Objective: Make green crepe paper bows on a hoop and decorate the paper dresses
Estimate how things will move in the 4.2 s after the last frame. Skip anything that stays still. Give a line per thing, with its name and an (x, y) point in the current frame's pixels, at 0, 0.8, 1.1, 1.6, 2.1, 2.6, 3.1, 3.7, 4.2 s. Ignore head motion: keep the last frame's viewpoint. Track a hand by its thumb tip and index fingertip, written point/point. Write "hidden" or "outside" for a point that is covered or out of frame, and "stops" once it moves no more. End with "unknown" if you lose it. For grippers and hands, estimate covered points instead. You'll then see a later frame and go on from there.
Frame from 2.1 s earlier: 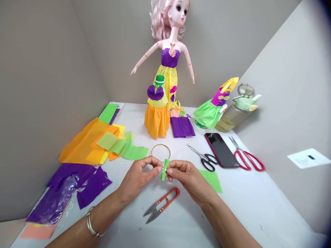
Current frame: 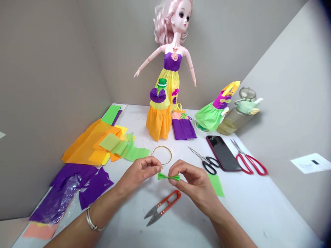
green crepe paper bow: (169, 177) (170, 169) (169, 168) (165, 167) (165, 169) (163, 169) (164, 169) (164, 169) (166, 168)
left hand: (162, 167)/(160, 172) (166, 170)/(165, 173) (160, 169)/(164, 171) (156, 166)/(161, 160) (166, 173)/(166, 170) (167, 171)/(165, 171) (167, 172)/(166, 171) (167, 172)/(166, 172) (163, 168)/(162, 162)
right hand: (171, 179)/(172, 179) (171, 167)/(171, 170) (174, 163)/(169, 162) (171, 168)/(172, 167) (172, 171)/(172, 170) (171, 175)/(167, 174) (173, 172)/(171, 171) (173, 172)/(171, 171) (173, 168)/(173, 167)

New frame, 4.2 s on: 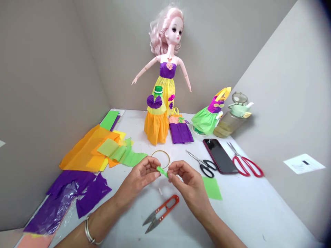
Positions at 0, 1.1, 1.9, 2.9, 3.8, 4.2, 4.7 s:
green crepe paper bow: (163, 172) (163, 182) (165, 181) (163, 181) (160, 184) (163, 171) (163, 169)
left hand: (160, 173)/(159, 166) (160, 180)/(161, 181) (160, 174)/(159, 173) (162, 174)/(159, 175) (161, 174)/(158, 175) (158, 168)/(155, 169) (156, 166)/(154, 165)
right hand: (169, 172)/(170, 171) (167, 180)/(165, 180) (169, 174)/(170, 174) (167, 174)/(167, 172) (165, 176)/(166, 177) (171, 169)/(171, 170) (169, 171)/(169, 171)

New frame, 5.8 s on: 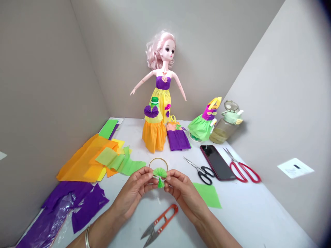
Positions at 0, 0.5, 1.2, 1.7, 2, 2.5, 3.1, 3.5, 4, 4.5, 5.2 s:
green crepe paper bow: (160, 178) (163, 179) (160, 177) (160, 174) (166, 172) (159, 187) (159, 187) (155, 190) (151, 183) (155, 183) (156, 185)
left hand: (154, 174)/(152, 174) (157, 178)/(154, 180) (153, 173)/(152, 175) (154, 174)/(152, 176) (152, 173)/(151, 167) (157, 182)/(159, 174) (158, 182)/(160, 181) (161, 189)/(159, 190) (152, 174)/(152, 177) (155, 176)/(153, 179) (155, 177)/(154, 180)
right hand: (167, 178)/(168, 179) (170, 175)/(170, 177) (168, 175)/(166, 174) (164, 181)/(163, 176) (169, 179)/(169, 174) (166, 193)/(159, 180) (166, 192)/(161, 174) (164, 198)/(158, 170) (165, 187)/(164, 184) (161, 188)/(162, 189) (162, 187)/(163, 188)

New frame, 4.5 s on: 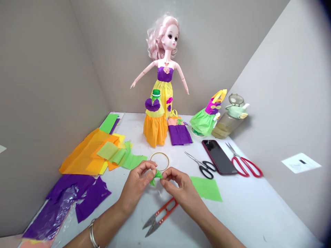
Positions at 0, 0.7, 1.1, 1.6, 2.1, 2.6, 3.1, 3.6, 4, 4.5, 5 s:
green crepe paper bow: (156, 177) (157, 178) (162, 172) (164, 173) (164, 173) (160, 178) stops
left hand: (156, 170)/(155, 173) (157, 171)/(156, 174) (156, 169)/(157, 170) (158, 170)/(156, 171) (159, 171)/(155, 174) (153, 178)/(154, 178) (148, 176)/(154, 175) (154, 176)/(156, 177) stops
right hand: (163, 181)/(164, 183) (164, 181)/(165, 182) (171, 173)/(171, 174) (173, 171)/(174, 173) (172, 172)/(174, 175) (168, 178)/(168, 179) (169, 176)/(167, 179) stops

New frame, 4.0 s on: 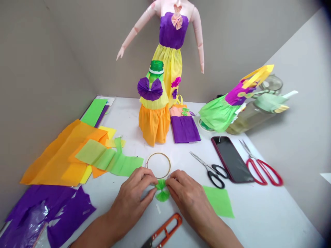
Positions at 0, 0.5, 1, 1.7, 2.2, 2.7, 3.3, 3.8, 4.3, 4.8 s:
green crepe paper bow: (162, 190) (161, 190) (160, 191) (161, 194) (158, 194) (157, 201) stops
thin white tape roll: (158, 165) (158, 165) (158, 165) (158, 165) (158, 165) (158, 165) (158, 165) (157, 166) (166, 178) (163, 181)
left hand: (151, 188)/(157, 185) (150, 186)/(154, 186) (149, 188)/(153, 190) (150, 190)/(152, 193) (144, 190)/(148, 191) (143, 193)/(146, 194) (143, 186)/(128, 202) (135, 177)/(138, 175) (142, 177)/(145, 171) (139, 182)/(140, 184)
right hand: (171, 186)/(169, 191) (171, 186)/(167, 189) (171, 185)/(166, 190) (170, 187)/(165, 190) (170, 193)/(168, 199) (170, 194)/(168, 201) (191, 187)/(180, 187) (179, 176)/(168, 177) (189, 194)/(182, 199) (185, 191)/(179, 195)

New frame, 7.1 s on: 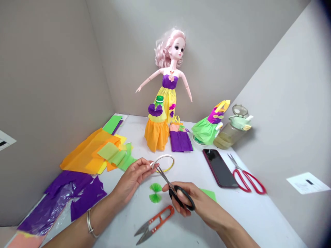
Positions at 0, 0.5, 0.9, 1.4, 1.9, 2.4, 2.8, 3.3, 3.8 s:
thin white tape roll: (164, 164) (168, 169) (168, 171) (156, 159) stops
black-handled scissors: (173, 189) (169, 182) (175, 188) (186, 168) stops
left hand: (151, 166)/(150, 167) (155, 169)/(153, 172) (156, 170)/(153, 172) (151, 173)/(153, 177) (150, 178)/(157, 180) (150, 178)/(156, 180) (149, 176)/(155, 176) (146, 181)/(151, 183) (150, 186)/(151, 188)
right hand: (174, 190)/(163, 193) (169, 181)/(159, 186) (183, 192)/(163, 188) (193, 172)/(188, 166) (161, 175)/(161, 185) (160, 179)/(160, 183) (162, 179)/(160, 181) (161, 183)/(158, 189) (160, 184)/(160, 192)

